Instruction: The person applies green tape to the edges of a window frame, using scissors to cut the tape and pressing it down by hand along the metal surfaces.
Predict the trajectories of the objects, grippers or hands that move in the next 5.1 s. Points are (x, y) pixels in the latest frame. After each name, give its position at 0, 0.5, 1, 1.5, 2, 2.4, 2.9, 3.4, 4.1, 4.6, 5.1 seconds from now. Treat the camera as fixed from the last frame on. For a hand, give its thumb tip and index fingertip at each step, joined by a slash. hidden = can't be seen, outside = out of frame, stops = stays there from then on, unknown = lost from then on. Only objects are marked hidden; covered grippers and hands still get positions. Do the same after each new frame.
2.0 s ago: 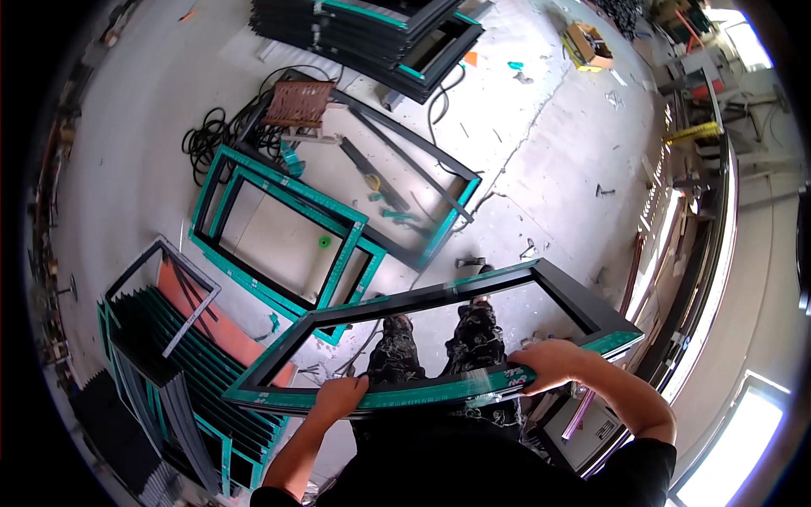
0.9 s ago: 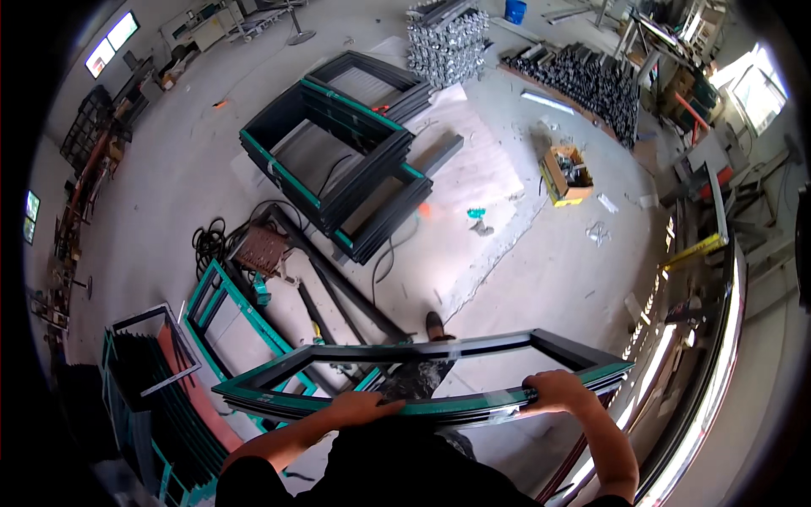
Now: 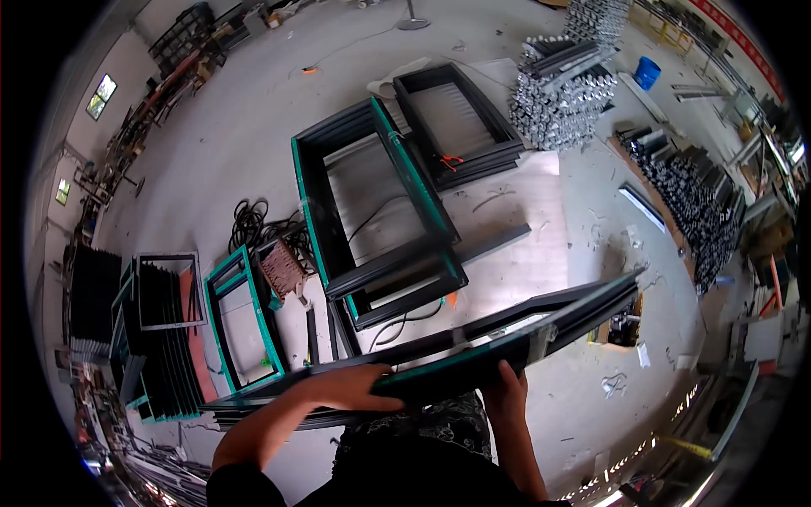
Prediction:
black window frame with green tape: (437, 361) (407, 244) (357, 223) (347, 227) (365, 217) (364, 200) (354, 196) (361, 198) (355, 201) (356, 180) (356, 180)
left hand: (402, 408)/(390, 378) (292, 324)/(299, 333) (267, 253)/(281, 269) (251, 262)/(266, 272) (294, 273)/(302, 279) (305, 260)/(305, 266) (369, 373)/(361, 377) (420, 428)/(425, 430) (451, 441)/(458, 444) (405, 496)/(416, 494) outside
right hand: (504, 363)/(502, 347) (377, 182)/(397, 178) (296, 144)/(310, 145) (416, 273)/(444, 249) (452, 282)/(466, 268) (440, 234)/(452, 221) (412, 284)/(405, 259) (408, 268)/(401, 256) (386, 269)/(382, 260) (365, 419)/(364, 406) (310, 487)/(311, 481)

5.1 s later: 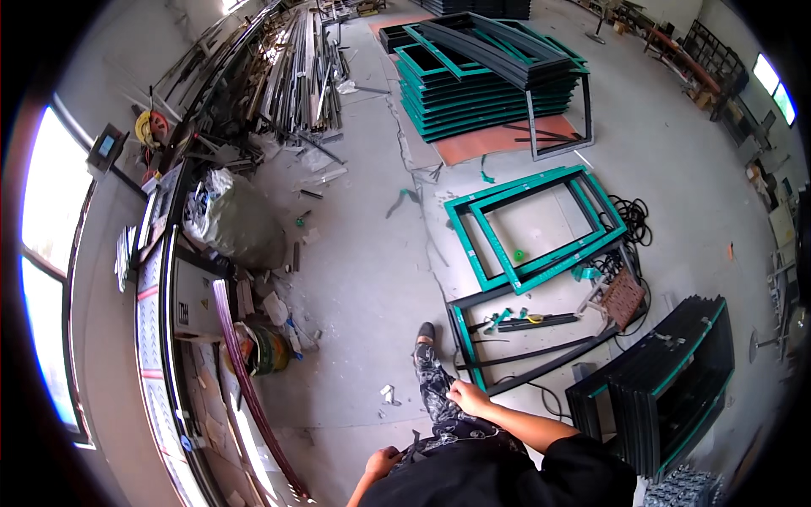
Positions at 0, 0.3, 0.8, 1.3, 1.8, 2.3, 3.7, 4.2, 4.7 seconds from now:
green-taped window frame: (547, 226) (547, 226) (547, 226) (547, 226) (547, 226) (547, 226) (535, 228) (524, 222) (521, 220)
left hand: (400, 457)/(396, 456) (358, 365)/(355, 369) (333, 285)/(331, 291) (340, 211)/(336, 213) (381, 163)/(369, 167) (422, 144)/(411, 145) (482, 191)/(482, 187) (478, 200)/(480, 200) (479, 201)/(482, 199)
right hand: (442, 398)/(449, 395) (415, 344)/(423, 347) (407, 271)/(412, 282) (389, 209)/(388, 226) (392, 183)/(383, 195) (415, 155)/(403, 160) (485, 219)/(484, 230) (482, 220)/(484, 224) (488, 217)/(490, 219)

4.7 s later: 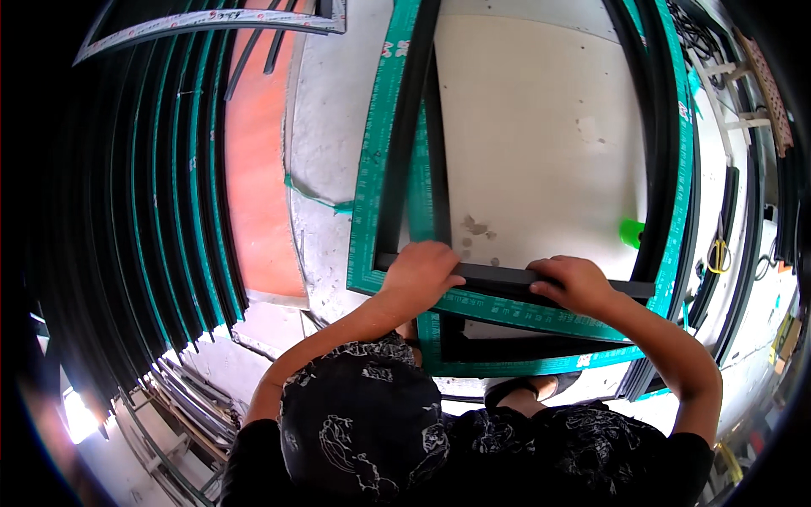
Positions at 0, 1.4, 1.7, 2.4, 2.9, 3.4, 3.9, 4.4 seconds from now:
green-taped window frame: (526, 133) (549, 150) (535, 151) (536, 136) (498, 74) (486, 44) (458, 70) (474, 85)
short black strip: (513, 278) (518, 290) (499, 288) (504, 289) (425, 237) (377, 206) (306, 212) (301, 232)
left hand: (460, 280)/(454, 261) (452, 271)/(446, 264) (439, 276)/(435, 270) (430, 298)/(445, 269) (330, 226)/(326, 190) (367, 204)/(347, 203) (301, 203)/(287, 204) (316, 243)/(274, 244)
right hand: (536, 287)/(536, 272) (510, 293)/(523, 291) (544, 297)/(544, 298) (564, 330)/(570, 303) (488, 308)/(505, 277) (531, 163)/(554, 155) (457, 215)/(473, 206) (540, 204)/(539, 200)

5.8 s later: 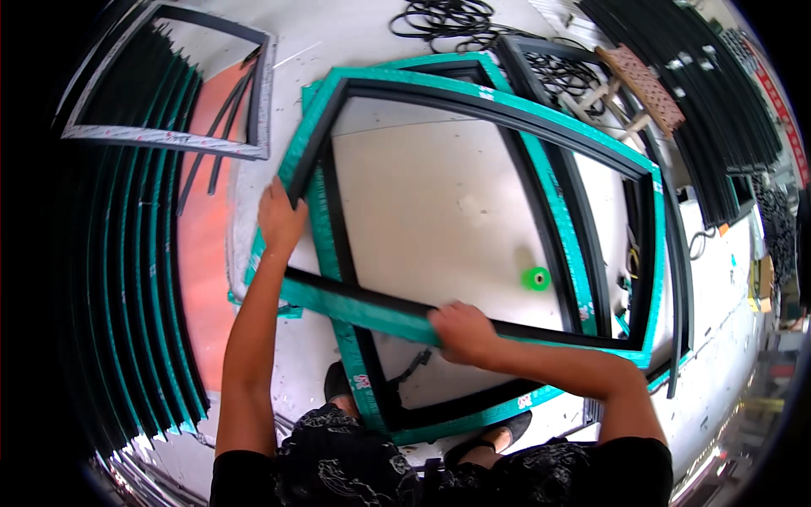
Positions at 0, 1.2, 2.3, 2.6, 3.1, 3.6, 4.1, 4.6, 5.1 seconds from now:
green-taped window frame: (475, 209) (479, 189) (423, 200) (412, 191) (455, 191) (434, 210) (391, 211) (385, 213) (395, 217)
short black strip: (317, 146) (397, 37) (411, 28) (398, 27) (423, 31) hidden hidden hidden hidden
short black strip: (642, 255) (642, 255) (635, 251) (636, 250) (640, 247) (644, 252) (502, 165) (436, 343) (443, 339)
left hand: (303, 205)/(280, 179) (390, 290)/(391, 295) (274, 288)/(287, 294) (261, 279)/(274, 285) (411, 339)/(406, 312) (421, 364)/(407, 334) (415, 371)/(424, 364) (392, 350)/(379, 338) (387, 338)/(374, 334)
right hand: (446, 342)/(439, 323) (411, 363)/(428, 338) (635, 316)/(639, 312) (636, 313)/(634, 313) (622, 313)/(634, 307) (627, 320)/(637, 318) (601, 256)/(596, 218) (468, 341)/(464, 323) (466, 333)/(465, 315)

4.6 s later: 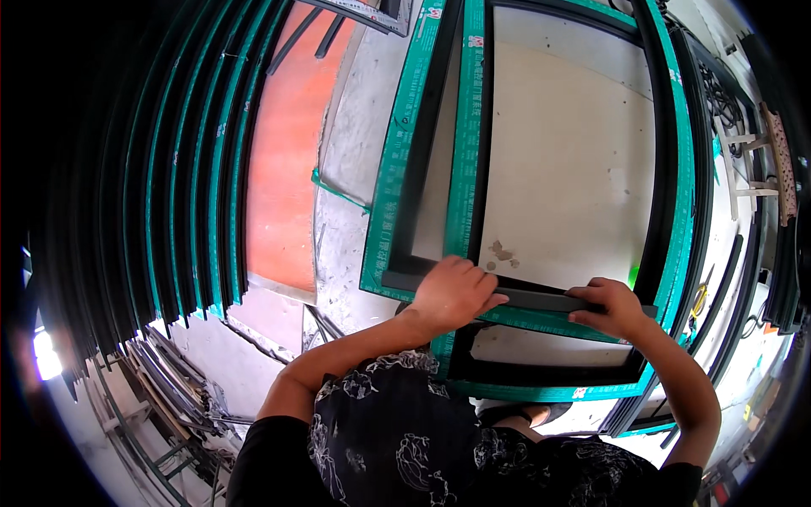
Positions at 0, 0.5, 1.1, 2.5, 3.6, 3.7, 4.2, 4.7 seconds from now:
green-taped window frame: (539, 146) (541, 153) (553, 166) (567, 154) (553, 142) (555, 146) (566, 145) (580, 143)
short black strip: (520, 297) (526, 294) (510, 295) (504, 285) (515, 280) (515, 279) (534, 308) (551, 322)
long black strip: (731, 333) (731, 333) (731, 333) (731, 333) (711, 353) (715, 354) (759, 302) (660, 152)
left hand: (496, 301)/(487, 283) (495, 285)/(480, 275) (474, 278)/(472, 272) (434, 309)/(451, 265) (412, 178)/(405, 170) (366, 159)/(351, 149) (407, 155)/(389, 155) (676, 172)/(657, 181)
right hand: (572, 319)/(573, 297) (576, 311)/(578, 290) (556, 307)/(560, 296) (609, 340)/(619, 316) (673, 401)/(671, 404) (677, 405)/(674, 410) (707, 406)/(723, 397) (656, 227)/(677, 226)

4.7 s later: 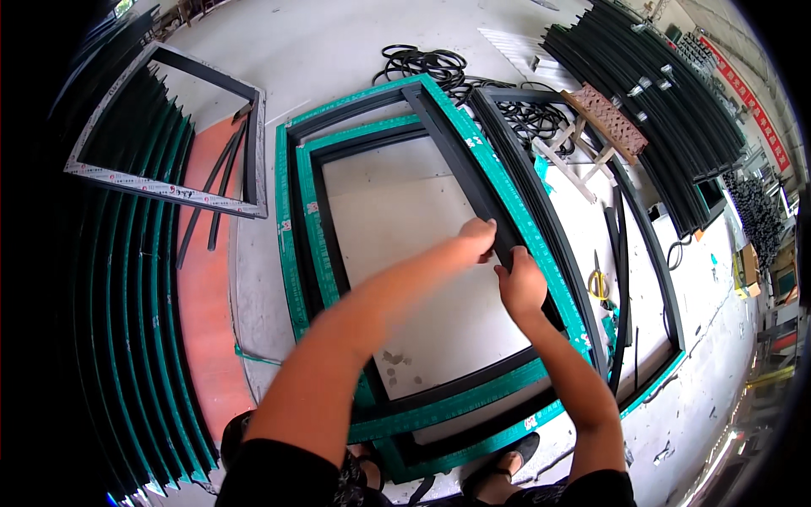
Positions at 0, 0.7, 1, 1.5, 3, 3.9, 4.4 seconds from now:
green-taped window frame: (418, 247) (418, 247) (418, 247) (427, 259) (428, 261) (427, 268) (428, 270)
short black strip: (456, 388) (456, 388) (456, 388) (469, 386) (457, 396) (466, 402) (470, 396)
long black strip: (488, 209) (491, 206) (496, 217) (477, 239) (484, 246) (499, 244) (506, 245)
left hand: (495, 220)/(488, 236) (500, 223)/(506, 232) (500, 222)/(506, 231) (479, 228)/(480, 238) (482, 224)/(486, 233) (497, 226)/(499, 235) (523, 229)/(503, 231)
right hand: (499, 271)/(514, 258) (511, 261)/(522, 247) (510, 256)/(520, 242) (548, 287)/(560, 268) (494, 388)/(489, 371) (498, 394)/(503, 375) (512, 386)/(518, 367)

